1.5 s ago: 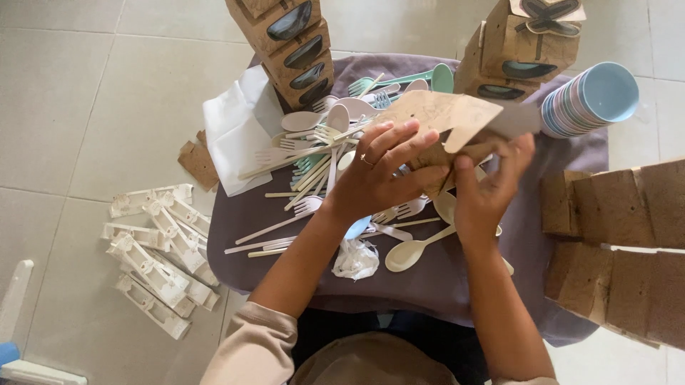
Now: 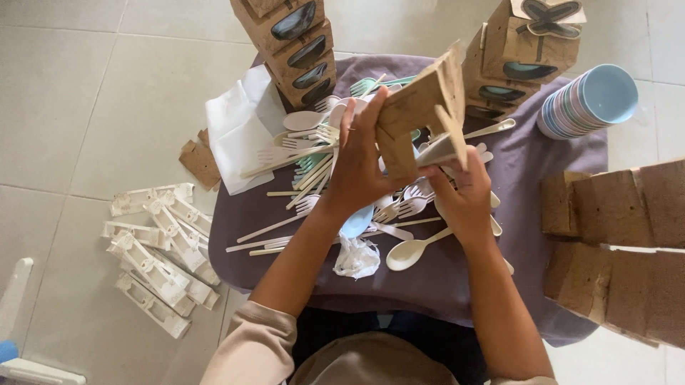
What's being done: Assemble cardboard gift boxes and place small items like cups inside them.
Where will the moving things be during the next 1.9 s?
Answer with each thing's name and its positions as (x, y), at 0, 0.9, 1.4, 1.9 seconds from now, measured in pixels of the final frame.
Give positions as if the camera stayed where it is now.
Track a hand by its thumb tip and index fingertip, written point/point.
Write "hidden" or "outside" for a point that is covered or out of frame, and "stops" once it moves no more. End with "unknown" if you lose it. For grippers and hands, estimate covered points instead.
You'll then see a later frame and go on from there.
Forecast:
brown cardboard gift box: (424, 118) (423, 135) stops
left hand: (431, 177)/(383, 93) (419, 170)/(408, 103) (411, 167)/(405, 101) (417, 175)/(411, 106)
right hand: (431, 169)/(447, 152) (462, 153)/(456, 161) (446, 159)/(444, 166) (443, 159)/(438, 161)

